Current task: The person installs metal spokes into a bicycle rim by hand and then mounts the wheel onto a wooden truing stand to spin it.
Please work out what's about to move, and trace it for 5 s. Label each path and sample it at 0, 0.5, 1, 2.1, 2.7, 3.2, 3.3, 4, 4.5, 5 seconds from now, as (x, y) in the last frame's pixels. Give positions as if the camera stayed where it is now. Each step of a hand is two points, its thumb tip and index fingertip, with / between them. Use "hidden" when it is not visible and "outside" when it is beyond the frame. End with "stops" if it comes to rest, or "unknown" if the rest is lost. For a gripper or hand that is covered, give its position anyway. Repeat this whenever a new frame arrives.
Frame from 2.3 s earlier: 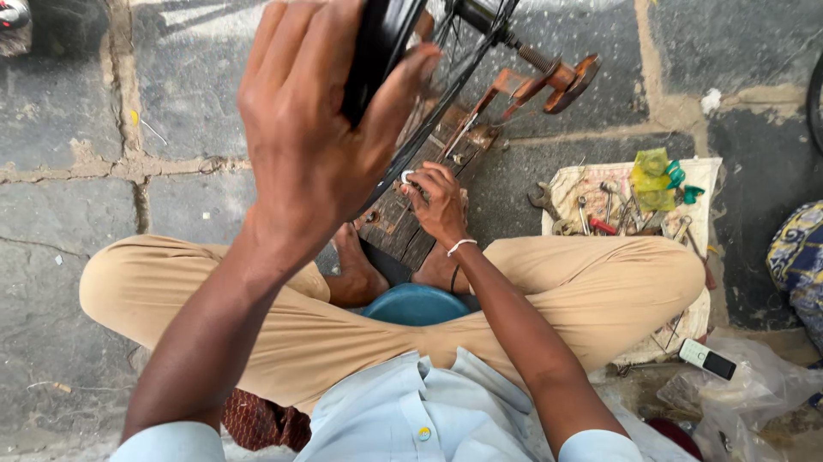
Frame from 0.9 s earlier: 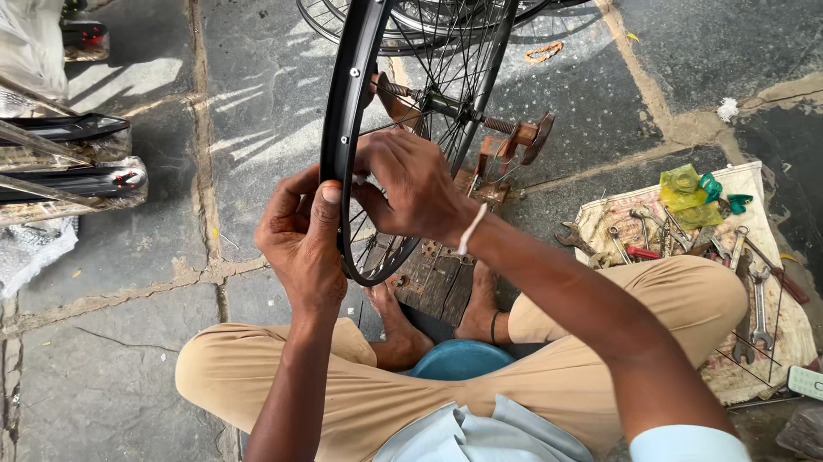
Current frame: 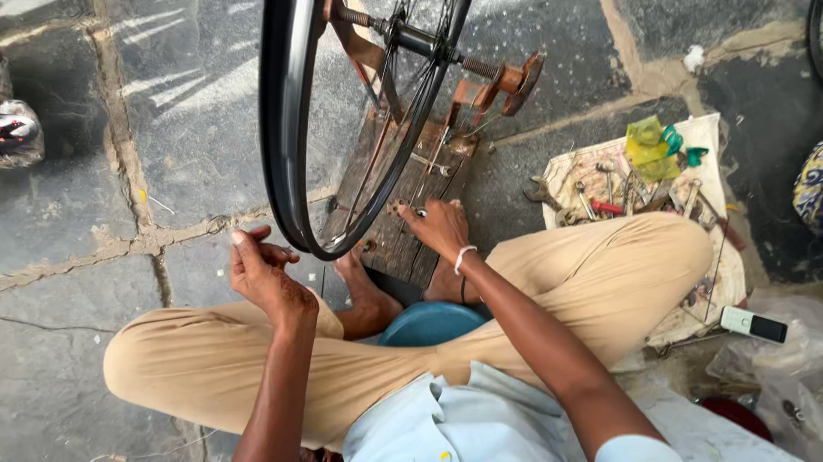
black spoked bicycle wheel: (363, 90) (354, 114) (348, 115) (354, 110) (351, 113) (361, 58) (370, 51) (387, 27) (341, 101) (361, 117)
small round metal spoke wrench: (420, 212) hidden hidden hidden hidden (313, 214) (311, 186) (313, 98) hidden hidden
left hand: (235, 237)/(266, 239) (331, 232)/(326, 222) (364, 233)/(335, 211) (317, 176)/(282, 159) (351, 235)/(335, 222) (288, 223)/(296, 214) (285, 212)/(283, 191) (261, 105)/(240, 57) (243, 231)/(265, 226) (345, 236)/(330, 224)
right hand: (407, 196)/(433, 205) (391, 195)/(422, 218) (390, 194)/(422, 217) (388, 193)/(418, 217) (390, 198)/(422, 221) (317, 213)/(302, 193) (312, 220)/(290, 174) (299, 134)/(306, 104) (387, 204)/(419, 228) (387, 201)/(421, 218)

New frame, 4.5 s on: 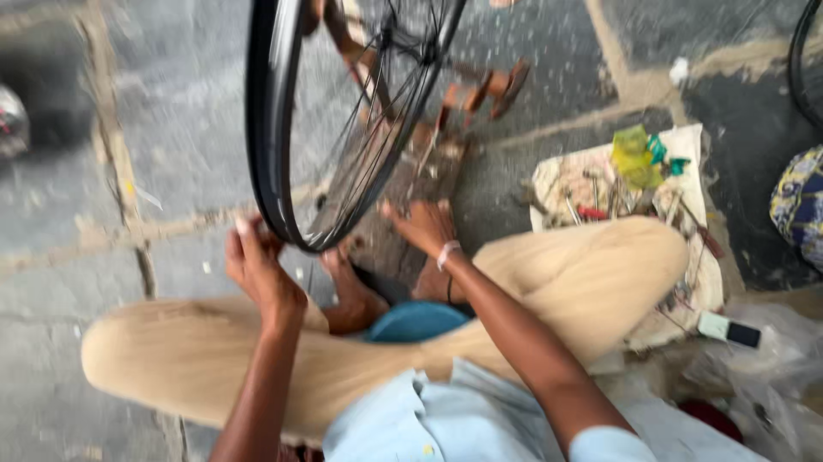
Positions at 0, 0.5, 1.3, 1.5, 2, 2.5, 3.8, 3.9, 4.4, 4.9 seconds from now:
black spoked bicycle wheel: (350, 96) (368, 114) (363, 118) (359, 114) (353, 120) (362, 116) (394, 32) (407, 39) (389, 79) (361, 128)
left hand: (245, 219)/(268, 216) (346, 231)/(332, 218) (358, 226)/(342, 213) (344, 228)/(329, 219) (319, 169)/(284, 147) (354, 230)/(344, 216) (265, 150)/(268, 135) (290, 147)/(297, 133) (276, 206)/(312, 208) (331, 244)/(331, 240)
right hand: (390, 202)/(420, 227) (389, 198)/(423, 217) (390, 195)/(424, 216) (389, 194)/(421, 215) (391, 195)/(421, 217) (389, 200)/(420, 221) (296, 166)/(308, 139) (307, 168)/(316, 133) (435, 179)/(444, 198) (399, 196)/(431, 220)

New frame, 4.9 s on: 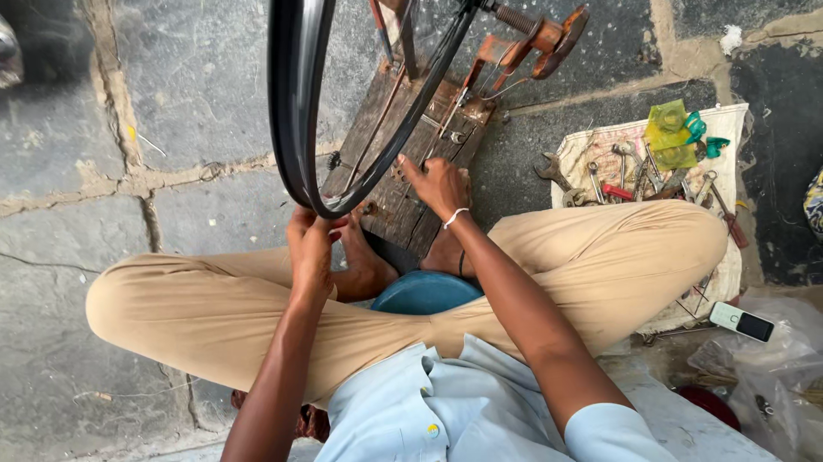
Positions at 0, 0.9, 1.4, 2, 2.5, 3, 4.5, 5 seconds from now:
black spoked bicycle wheel: (363, 83) (370, 80) (371, 81) (359, 78) (368, 75) (403, 20) (379, 80) (374, 90)
small round metal spoke wrench: hidden hidden hidden hidden (424, 171) (336, 137) hidden hidden
left hand: (330, 211)/(329, 206) (366, 205)/(346, 189) (243, 182)/(205, 143) (337, 199)/(320, 195) (343, 216)/(326, 200) (292, 163)/(292, 159) (283, 205)/(294, 207) (370, 215)/(343, 192)
right hand: (401, 160)/(435, 187) (401, 164)/(432, 186) (401, 159)/(435, 184) (396, 160)/(430, 184) (409, 170)/(433, 176) (327, 175)/(315, 135) (404, 169)/(432, 189) (402, 167)/(435, 195)

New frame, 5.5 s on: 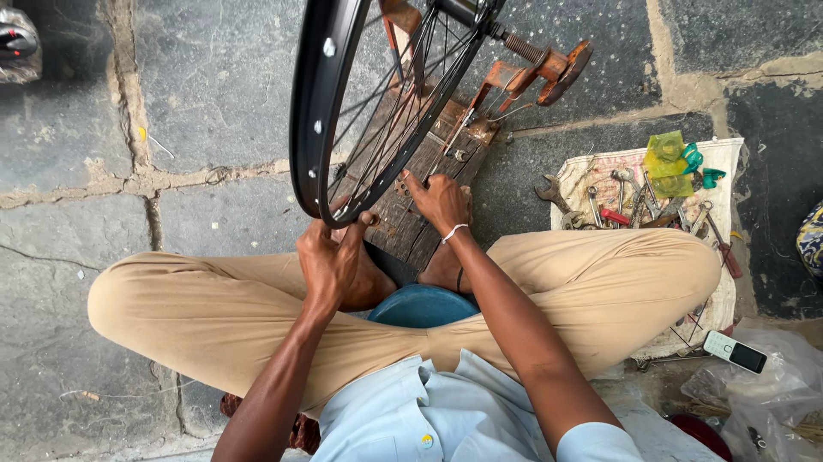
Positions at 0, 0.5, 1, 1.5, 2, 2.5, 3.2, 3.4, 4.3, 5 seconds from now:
black spoked bicycle wheel: (386, 90) (398, 75) (390, 81) (395, 73) (419, 22) outside (446, 13) (403, 24) (469, 15) (468, 20)
small round metal spoke wrench: hidden hidden hidden hidden (358, 167) (400, 143) (452, 114) (465, 106) hidden hidden
left hand: (366, 215)/(347, 199) (333, 126)/(261, 48) (339, 206)/(326, 193) (359, 215)/(351, 204) (317, 193)/(324, 188) (313, 102)/(311, 95) (324, 65)/outside (270, 162)/(278, 152) (380, 138)/(365, 144) (376, 137)/(364, 148)
right hand: (403, 176)/(433, 204) (404, 177)/(433, 205) (404, 172)/(433, 201) (408, 175)/(438, 193) (356, 187)/(359, 156) (337, 128)/(324, 79) (378, 70)/(385, 45) (464, 122)/(467, 115) (413, 172)/(419, 172) (409, 170)/(409, 164)

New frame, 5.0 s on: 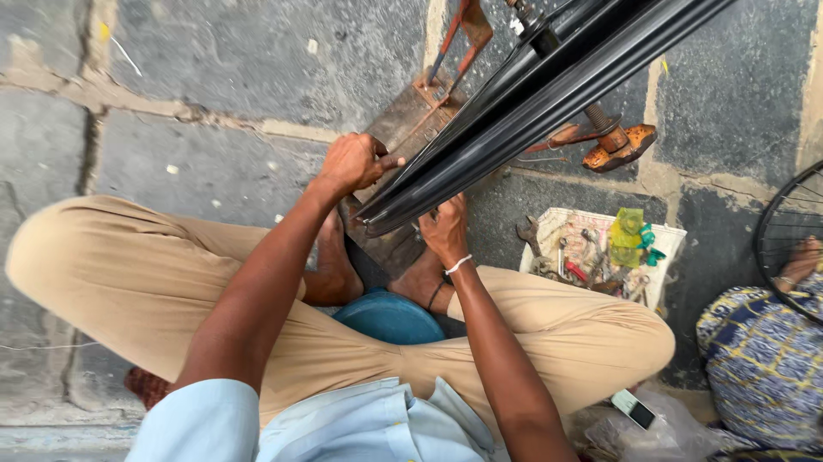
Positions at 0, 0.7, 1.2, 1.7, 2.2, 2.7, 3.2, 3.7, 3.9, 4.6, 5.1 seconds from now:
black spoked bicycle wheel: (530, 92) (486, 98) (490, 110) (525, 141) (623, 218) (598, 202) (488, 137) (465, 127) (476, 137) (462, 143) (461, 134)
left hand: (401, 163)/(380, 166) (355, 239)/(346, 207) (389, 248)/(378, 220) (397, 240)/(376, 223) (599, 213)/(605, 132) (558, 222)/(540, 132) (400, 236)/(374, 230) (384, 248)/(369, 222) (382, 251)/(361, 243) (387, 250)/(368, 235) (379, 257)/(366, 229)

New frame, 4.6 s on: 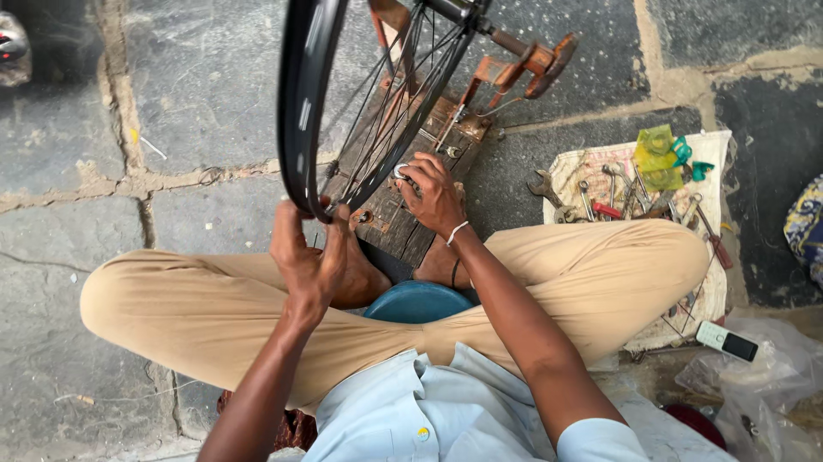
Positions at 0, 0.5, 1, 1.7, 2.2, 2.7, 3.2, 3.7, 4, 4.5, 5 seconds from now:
black spoked bicycle wheel: (375, 87) (381, 82) (427, 47) (453, 5) (394, 75) (387, 92) (393, 91) (393, 93) (386, 96) (388, 99) (392, 93)
small round metal spoke wrench: (401, 171) (395, 176) (387, 161) (356, 94) (446, 164) hidden hidden hidden hidden hidden (423, 190)
left hand: (343, 207)/(321, 198) (344, 217)/(329, 197) (314, 166)/(310, 149) (314, 70)/(319, 44) (270, 175)/(313, 174) (311, 201)/(320, 204) (369, 215)/(343, 188) (371, 211)/(355, 196) (336, 210)/(320, 206) (343, 191)/(328, 186) (359, 219)/(347, 206)
right hand: (402, 181)/(403, 170) (395, 183)/(398, 173) (351, 188)/(325, 146) (350, 112)/(367, 67) (444, 160)/(447, 177) (400, 169)/(430, 195) (402, 169)/(433, 194) (403, 170)/(431, 195) (402, 169)/(433, 193) (402, 171)/(432, 195) (405, 180)/(432, 194)

